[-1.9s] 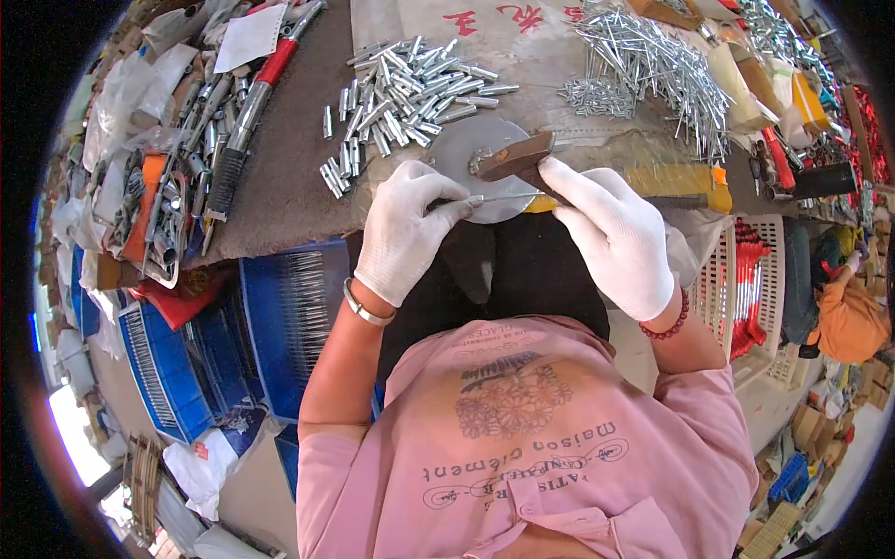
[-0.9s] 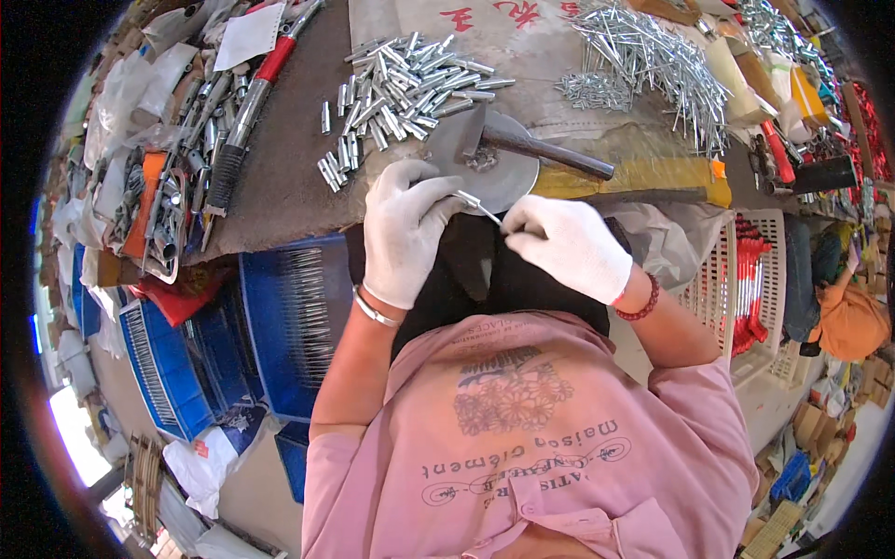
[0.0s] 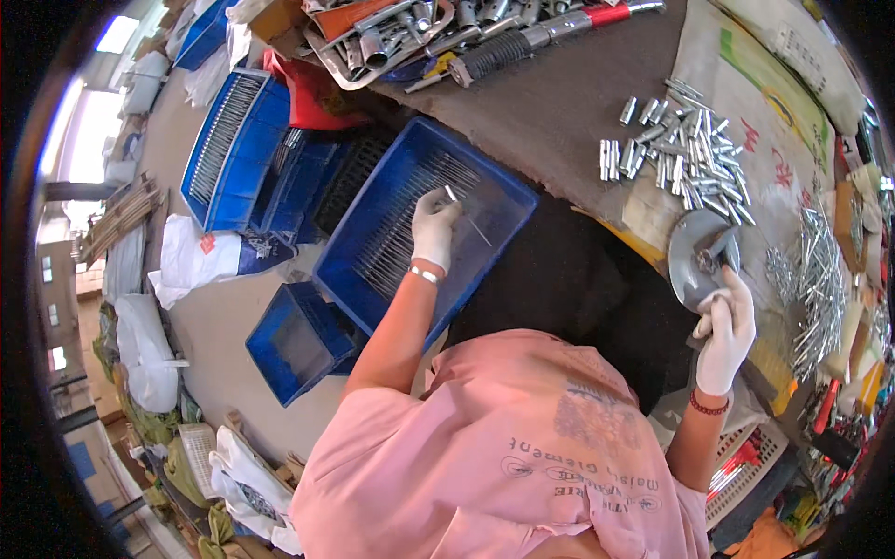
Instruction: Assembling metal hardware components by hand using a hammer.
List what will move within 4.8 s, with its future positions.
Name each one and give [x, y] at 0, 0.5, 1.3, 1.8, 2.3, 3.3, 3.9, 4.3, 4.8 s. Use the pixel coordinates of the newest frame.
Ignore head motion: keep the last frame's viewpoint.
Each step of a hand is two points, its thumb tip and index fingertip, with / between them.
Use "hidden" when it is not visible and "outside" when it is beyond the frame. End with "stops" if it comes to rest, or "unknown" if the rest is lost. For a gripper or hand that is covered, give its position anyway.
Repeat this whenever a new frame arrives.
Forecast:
metal socket and rod assembly: [460, 210] [448, 177] hidden hidden hidden hidden hidden hidden hidden
silver cylindrical socket: [604, 159] [604, 159] [604, 159] [605, 165] [687, 262] [689, 266] [686, 269] [684, 270] [679, 266]
thin metal rod: hidden hidden hidden hidden [789, 345] [764, 312] [710, 290] [700, 283] [685, 275]
left hand: [462, 204]/[447, 189] [438, 169]/[420, 162] [587, 173]/[588, 127] [595, 174]/[607, 154] [663, 255]/[678, 249] [671, 261]/[678, 252] [669, 264]/[676, 258] [667, 265]/[673, 259] [661, 259]/[669, 252]
right hand: [721, 300]/[724, 270] [721, 307]/[724, 279] [693, 308]/[693, 286] [791, 350]/[796, 353] [779, 356]/[791, 350] [759, 325]/[764, 318] [713, 299]/[707, 281] [711, 298]/[711, 301] [698, 291]/[697, 291]

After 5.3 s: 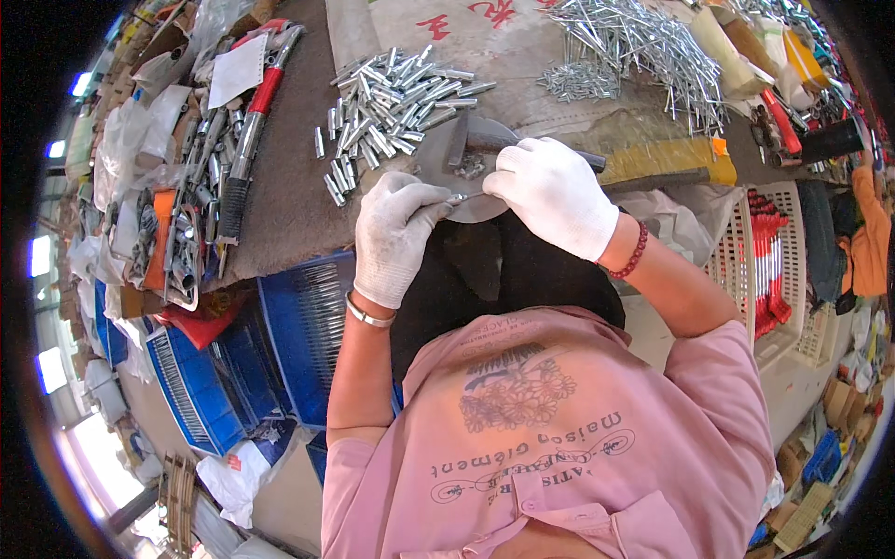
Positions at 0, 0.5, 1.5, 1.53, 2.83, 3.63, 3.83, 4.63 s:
hammer with dark handle: [498, 143] [498, 143] [498, 143] [498, 143] [505, 161] [505, 148] stops
silver cylindrical socket: [453, 200] [450, 206] [458, 200] [457, 201] [456, 201] [455, 206] [430, 212] [324, 282]
thin metal rod: [477, 194] [492, 190] [481, 196] [481, 197] [496, 193] [480, 246] [464, 255] [347, 282]
left hand: [443, 208]/[443, 196] [444, 213]/[442, 205] [449, 213]/[444, 205] [450, 213]/[445, 206] [450, 211]/[446, 203] [453, 237]/[429, 199] [442, 244]/[408, 207] [326, 279]/[314, 283]
right hand: [505, 193]/[498, 192] [531, 146]/[531, 140] [482, 193]/[483, 189] [480, 194]/[481, 190] [531, 189]/[502, 152] [492, 272]/[484, 267] [485, 275]/[473, 255] [558, 171]/[529, 152]

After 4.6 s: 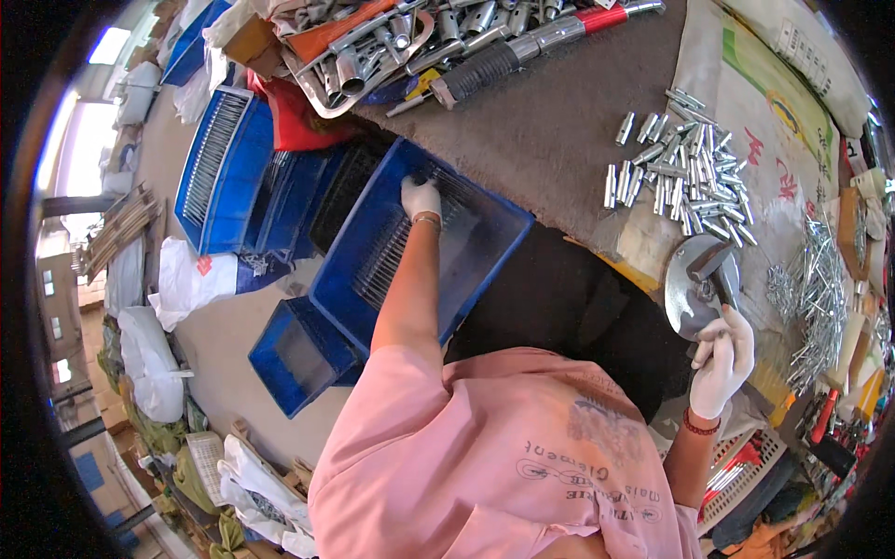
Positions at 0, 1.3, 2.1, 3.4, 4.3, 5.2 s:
silver cylindrical socket: [610, 186] [587, 173] [682, 293] [674, 296] stops
thin metal rod: hidden hidden [765, 338] [690, 306] [682, 302] [690, 305]
left hand: [435, 183]/[420, 175] [569, 178]/[575, 168] [664, 286]/[670, 280] stops
right hand: [725, 334]/[725, 304] [774, 374]/[780, 370] [762, 363]/[766, 352] [759, 306]/[759, 303] [700, 286]/[700, 256] [709, 307]/[732, 273]

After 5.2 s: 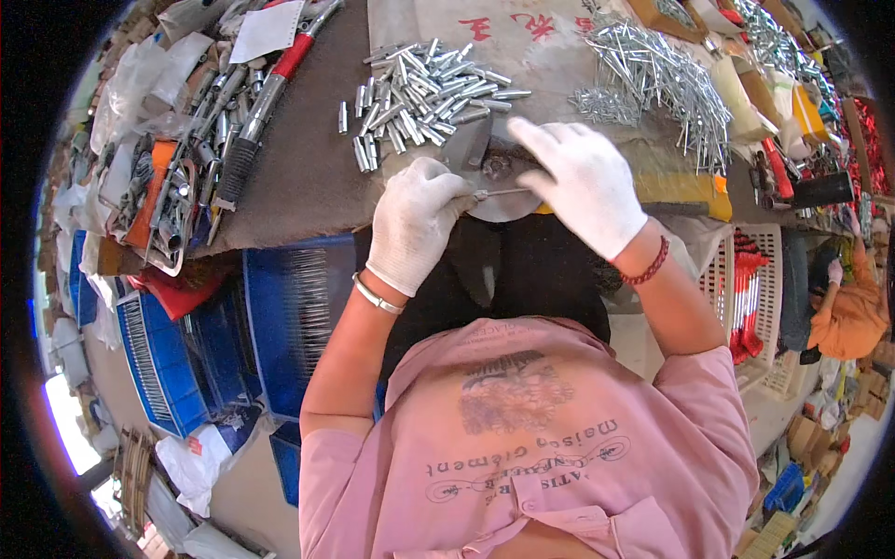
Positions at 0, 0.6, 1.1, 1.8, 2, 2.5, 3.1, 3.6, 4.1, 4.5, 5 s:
hammer with dark handle: [517, 151] [523, 201] [522, 153] stops
silver cylindrical socket: [475, 196] [467, 197] [471, 204] [441, 204] [345, 234] [310, 272] hidden hidden hidden hidden hidden
thin metal rod: [508, 191] [505, 197] [504, 214] [475, 251] [389, 271] [333, 275] hidden hidden hidden hidden hidden
silver cylindrical socket: [361, 154] [361, 154] [361, 154] [361, 154] [361, 154] [361, 154] [361, 154] [350, 168] [369, 169] [474, 186] [475, 186]
thin metal rod: hidden hidden hidden hidden hidden hidden hidden hidden hidden [665, 129] [532, 159]
left hand: [468, 204]/[463, 196] [464, 206]/[462, 194] [460, 209]/[462, 194] [450, 235]/[419, 197] [362, 251]/[340, 233] [309, 272]/[298, 274] [245, 264]/[243, 264] [353, 185]/[346, 169] [377, 179]/[369, 171] [468, 200]/[456, 189] [458, 195]/[461, 188]
right hand: [530, 177]/[515, 133] [564, 224]/[530, 195] [528, 229]/[531, 217] [494, 271]/[485, 246] [536, 198]/[514, 167] [552, 185]/[526, 158] [536, 198]/[512, 176] [544, 239]/[525, 220] [684, 122]/[687, 119] [679, 144]/[679, 144] [566, 169]/[558, 162]

